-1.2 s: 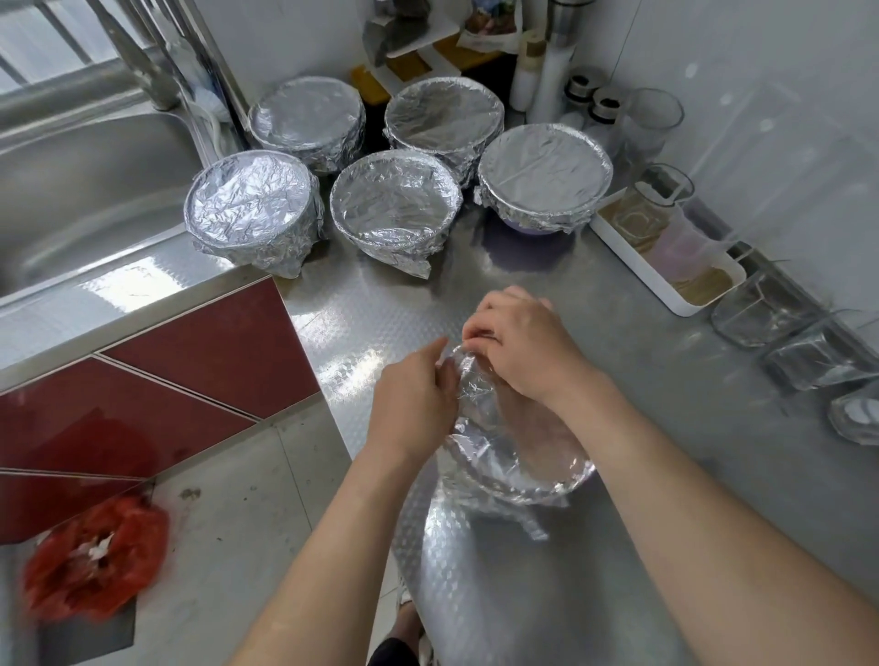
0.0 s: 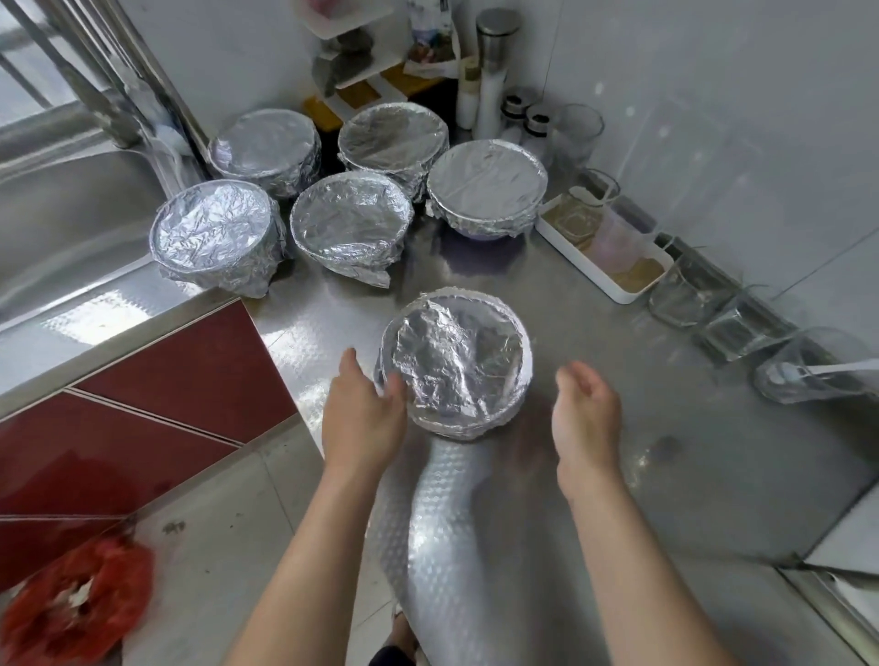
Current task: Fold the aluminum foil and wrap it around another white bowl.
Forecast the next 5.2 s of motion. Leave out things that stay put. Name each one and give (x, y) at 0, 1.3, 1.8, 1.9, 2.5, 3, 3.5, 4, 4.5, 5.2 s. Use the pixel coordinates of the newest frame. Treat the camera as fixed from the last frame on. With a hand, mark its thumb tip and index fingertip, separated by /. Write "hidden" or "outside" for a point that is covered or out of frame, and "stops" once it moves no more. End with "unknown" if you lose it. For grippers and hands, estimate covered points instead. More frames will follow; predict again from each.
foil-covered bowl: (456, 363) (460, 371) (465, 377) (465, 377) (480, 392) (475, 392) (467, 391) (461, 372) (456, 368) (477, 379)
left hand: (397, 367)/(350, 346) (391, 336)/(398, 320) (392, 333)/(411, 317) (392, 333)/(410, 319) (413, 331)/(435, 324) (420, 327)/(437, 319) (402, 354)/(416, 336) (405, 395)/(356, 377) (381, 351)/(410, 353) (422, 415)/(385, 372)
right hand: (555, 368)/(562, 359) (502, 308)/(485, 309) (473, 297)/(459, 295) (470, 298)/(458, 318) (443, 302)/(431, 319) (441, 310)/(430, 322) (477, 309)/(472, 337) (552, 358)/(538, 347) (526, 334)/(514, 340) (589, 385)/(572, 379)

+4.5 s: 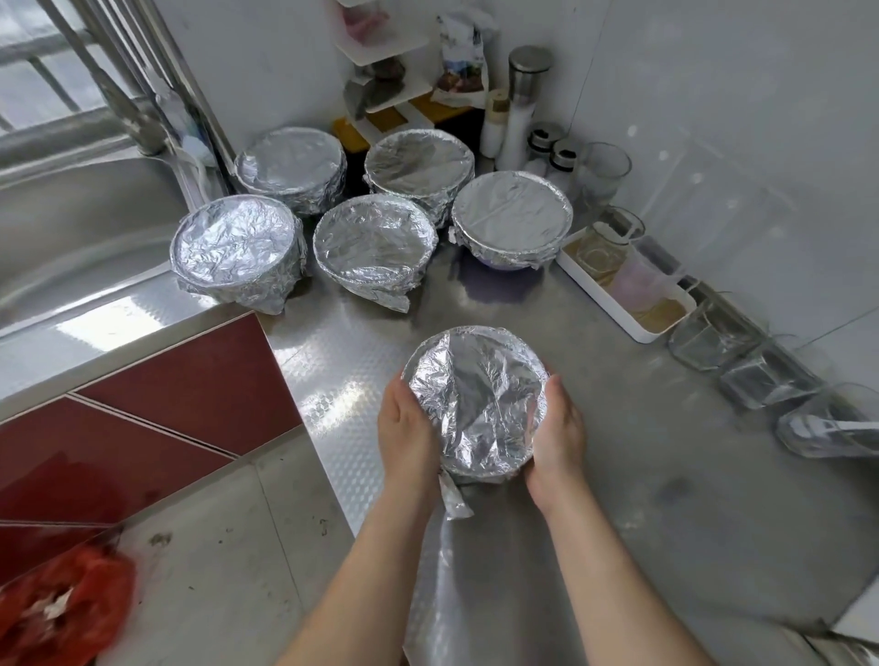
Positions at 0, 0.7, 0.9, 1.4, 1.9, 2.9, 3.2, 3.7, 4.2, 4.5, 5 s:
foil-covered bowl: (475, 402) (497, 416) (502, 422) (498, 414) (495, 409) (501, 381) (498, 370) (486, 350) (475, 314) stops
left hand: (400, 380)/(428, 383) (440, 451)/(402, 402) (426, 398)/(392, 373) (432, 380)/(457, 376) (434, 392)/(451, 387) (462, 405)/(458, 394) (432, 356)/(430, 341) (429, 340)/(438, 317) (419, 309)/(415, 289) (412, 295)/(388, 302) (413, 286)/(412, 293)
right hand: (548, 371)/(532, 374) (611, 427)/(592, 418) (617, 441)/(592, 428) (568, 389)/(540, 386) (560, 412)/(541, 390) (578, 340)/(568, 322) (577, 356)/(579, 343) (554, 324)/(548, 310) (541, 281)/(532, 274) (541, 279)/(532, 270) (537, 285)/(526, 278)

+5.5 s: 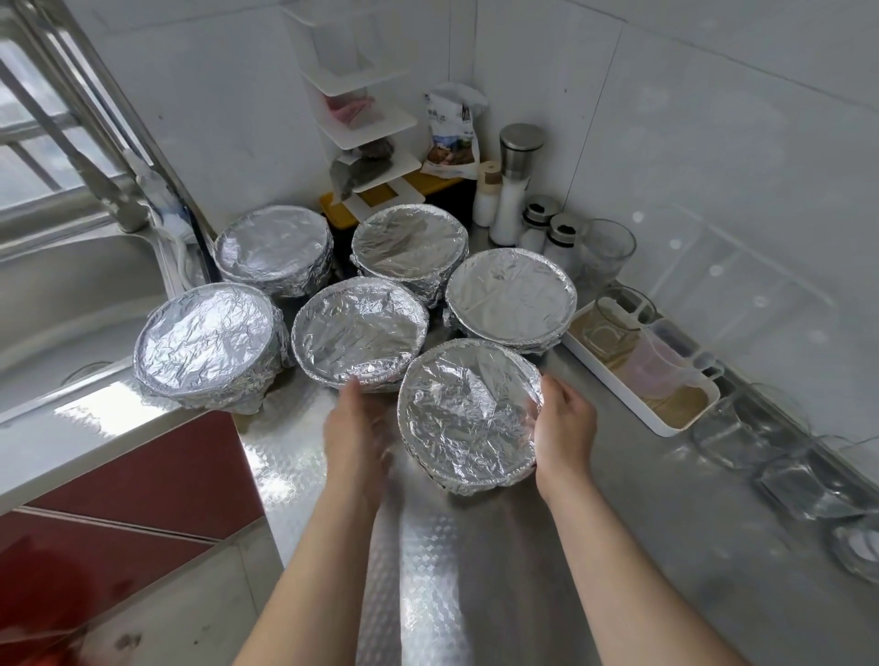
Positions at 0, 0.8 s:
left hand: (359, 379)/(388, 396) (405, 407)/(402, 419)
right hand: (544, 380)/(530, 399) (531, 375)/(523, 366)

